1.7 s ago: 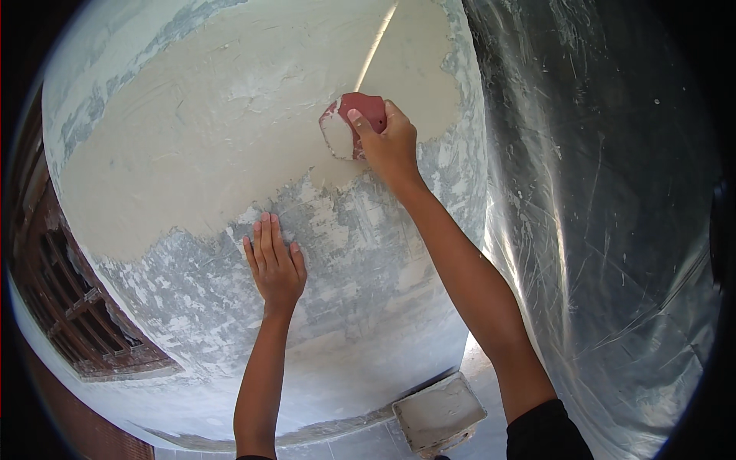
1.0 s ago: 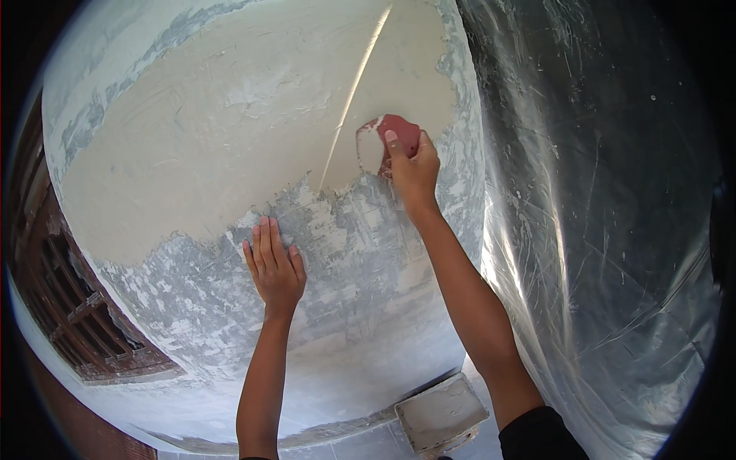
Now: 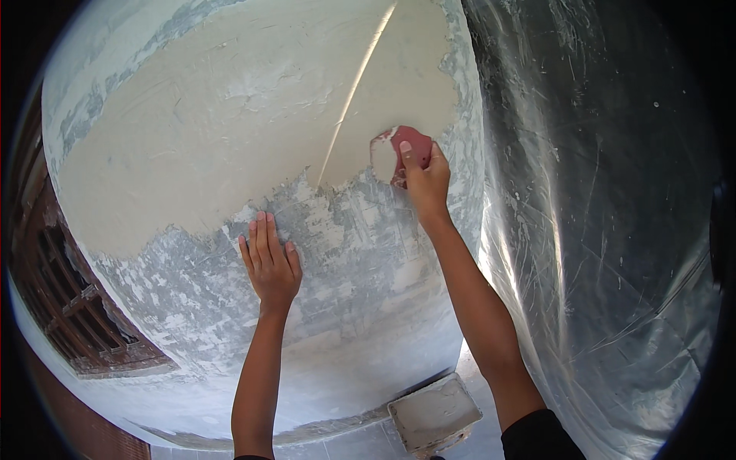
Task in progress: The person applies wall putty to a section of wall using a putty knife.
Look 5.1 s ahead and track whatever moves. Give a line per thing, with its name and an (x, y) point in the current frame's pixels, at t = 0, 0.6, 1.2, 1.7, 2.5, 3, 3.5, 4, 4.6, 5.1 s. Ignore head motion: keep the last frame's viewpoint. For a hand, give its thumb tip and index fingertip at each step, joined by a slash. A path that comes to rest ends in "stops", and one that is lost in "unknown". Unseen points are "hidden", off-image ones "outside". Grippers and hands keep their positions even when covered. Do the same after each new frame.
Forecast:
red plastic putty scraper: (400, 155) (358, 157) (442, 115) (429, 127) (424, 146) (388, 147) (468, 134) (438, 125) (363, 159) (467, 206)
right hand: (404, 143)/(412, 146) (357, 152)/(376, 147) (448, 101)/(449, 107) (436, 117)/(436, 121) (430, 134)/(430, 136) (390, 139)/(404, 137) (470, 123)/(470, 126) (445, 114)/(447, 117) (359, 155)/(375, 145) (477, 196)/(472, 196)

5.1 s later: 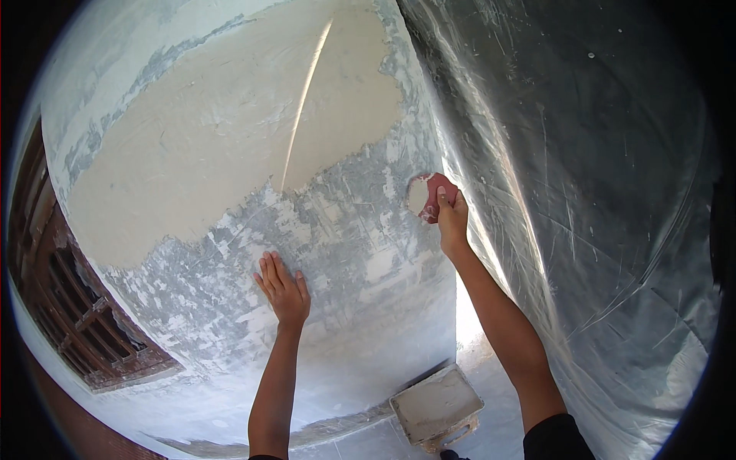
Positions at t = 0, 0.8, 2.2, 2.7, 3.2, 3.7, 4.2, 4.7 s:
red plastic putty scraper: (432, 197) (459, 343) (448, 419) (448, 422) (450, 421) (459, 399) (437, 340) (404, 246)
left hand: (296, 273)/(273, 255) (373, 379)/(368, 365) (414, 445)/(402, 438) (415, 446)/(403, 438) (416, 446)/(403, 439) (408, 434)/(397, 423) (358, 365)/(346, 347) (295, 298)/(277, 274)
right hand: (441, 185)/(437, 186) (464, 333)/(466, 333) (454, 419)/(449, 416) (450, 420)/(446, 419) (450, 418)/(447, 416) (459, 389)/(457, 391) (446, 339)/(441, 331) (414, 247)/(410, 240)

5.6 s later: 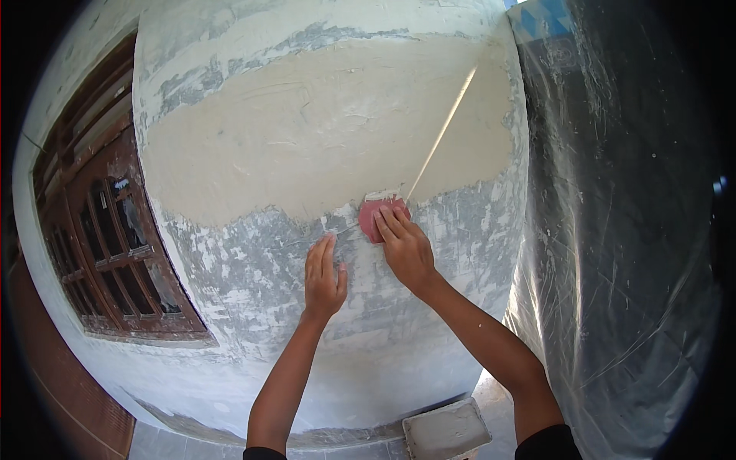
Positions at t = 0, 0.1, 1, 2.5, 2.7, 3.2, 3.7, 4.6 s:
red plastic putty scraper: (383, 217) (383, 216) (398, 266) (435, 180) (399, 197) (437, 174) (403, 204) (439, 189)
left hand: (340, 265)/(331, 237) (339, 264)/(331, 238) (353, 255)/(345, 229) (355, 251)/(348, 223) unknown
right hand: (389, 236)/(379, 214) (387, 237)/(379, 214) (406, 283)/(395, 263) (431, 173)/(442, 176) (395, 196)/(414, 188) (433, 164)/(440, 170) (400, 203)/(420, 191) (439, 182)/(444, 183)

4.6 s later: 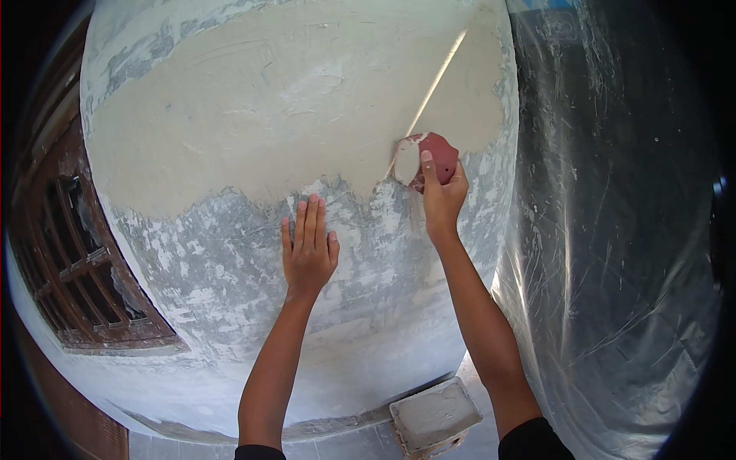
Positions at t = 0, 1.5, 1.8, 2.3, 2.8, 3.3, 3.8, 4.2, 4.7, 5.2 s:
red plastic putty scraper: (424, 161) (447, 167) (448, 171) (397, 188) (423, 179) (425, 181) (387, 201) (431, 177) (389, 161) (383, 168)
right hand: (425, 153)/(428, 154) (450, 158)/(451, 159) (442, 162)/(444, 160) (397, 184)/(411, 175) (421, 174)/(425, 170) (424, 173)/(429, 173) (388, 199)/(399, 191) (431, 169)/(433, 171) (388, 156)/(402, 155) (383, 162)/(395, 161)

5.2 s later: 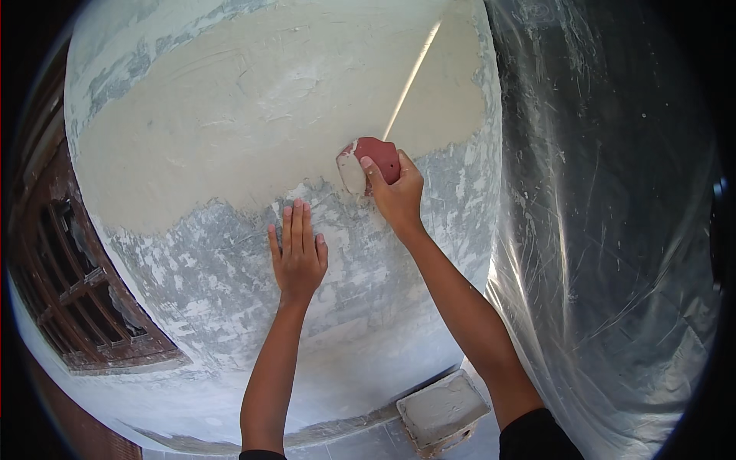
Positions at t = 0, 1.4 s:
red plastic putty scraper: (368, 166) (428, 151)
right hand: (367, 159)/(379, 158) (429, 143)/(434, 145)

